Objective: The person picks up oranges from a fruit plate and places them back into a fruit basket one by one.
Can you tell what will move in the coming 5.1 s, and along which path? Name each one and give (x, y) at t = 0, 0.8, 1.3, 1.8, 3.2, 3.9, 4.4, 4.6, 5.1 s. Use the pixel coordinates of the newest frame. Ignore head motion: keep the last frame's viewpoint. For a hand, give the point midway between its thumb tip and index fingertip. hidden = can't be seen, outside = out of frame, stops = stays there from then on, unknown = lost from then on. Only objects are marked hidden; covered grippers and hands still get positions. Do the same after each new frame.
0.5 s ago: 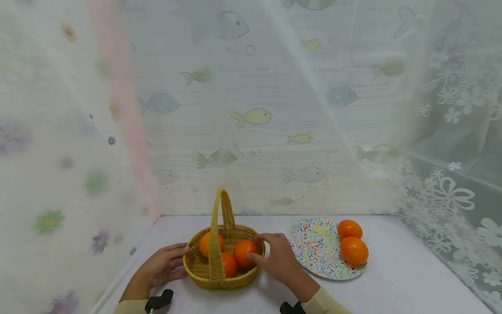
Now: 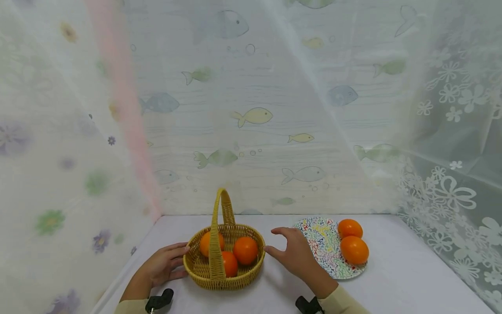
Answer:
orange: (355, 250) (355, 250) (355, 250) (354, 250) (351, 246) (347, 239) (343, 231) (338, 224) (329, 212)
right hand: (265, 239) (309, 233) (334, 231) (343, 239) (344, 240) (343, 232) (337, 227) (333, 222) (325, 208)

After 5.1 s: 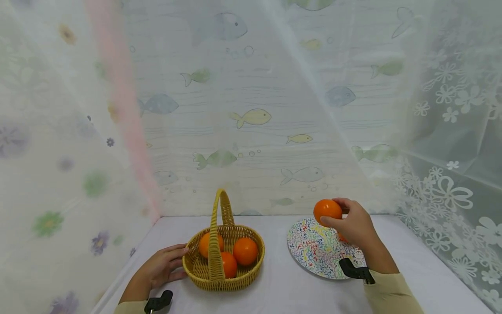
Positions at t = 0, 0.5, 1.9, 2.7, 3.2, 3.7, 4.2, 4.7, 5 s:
orange: (245, 251) (245, 251) (245, 251) (245, 251) (245, 251) (245, 251) (245, 251) (239, 246) (235, 245)
orange: (328, 213) (313, 211) (279, 227) (266, 236) (260, 241) (257, 244) (254, 244) (250, 247) (248, 250)
right hand: (323, 208) (312, 207) (278, 224) (264, 234) (258, 239) (254, 241) (252, 242) (248, 246) (246, 248)

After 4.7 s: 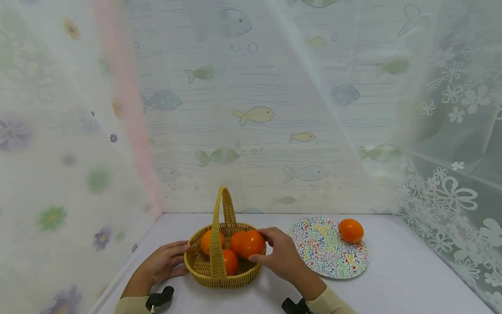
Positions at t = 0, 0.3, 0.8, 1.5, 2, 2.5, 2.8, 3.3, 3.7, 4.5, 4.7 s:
orange: (252, 245) (249, 248) (249, 250) (248, 251) (248, 252) stops
right hand: (250, 243) (247, 246) (247, 247) (247, 248) (247, 248) (247, 250) (247, 250) (247, 251) (248, 250) (273, 231) (284, 227)

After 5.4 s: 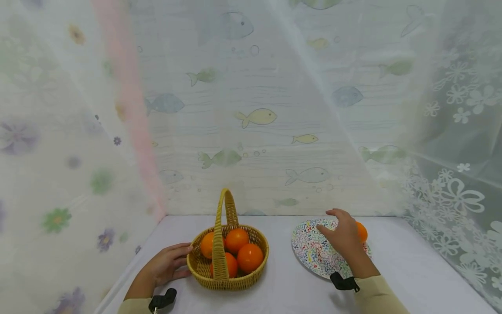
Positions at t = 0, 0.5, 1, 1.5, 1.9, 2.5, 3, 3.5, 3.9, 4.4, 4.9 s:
orange: (357, 233) (357, 233) (357, 233) (354, 232) (354, 232) (354, 230) (349, 227) (346, 223) (343, 221) (337, 218) (331, 217)
right hand: (321, 219) (341, 221) (349, 225) (350, 227) (351, 229) (353, 227) (349, 224) (345, 221) (342, 218) (337, 213) (331, 212)

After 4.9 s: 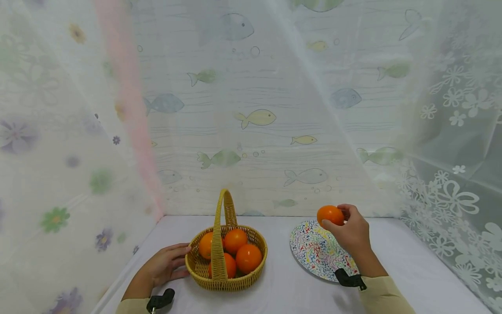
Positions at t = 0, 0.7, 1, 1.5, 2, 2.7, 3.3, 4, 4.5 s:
orange: (330, 217) (311, 217) (298, 218) (281, 219) (263, 224) (243, 232) (235, 236) (232, 238) hidden
right hand: (330, 213) (309, 213) (294, 216) (277, 217) (258, 220) (237, 226) (233, 231) (230, 233) unknown

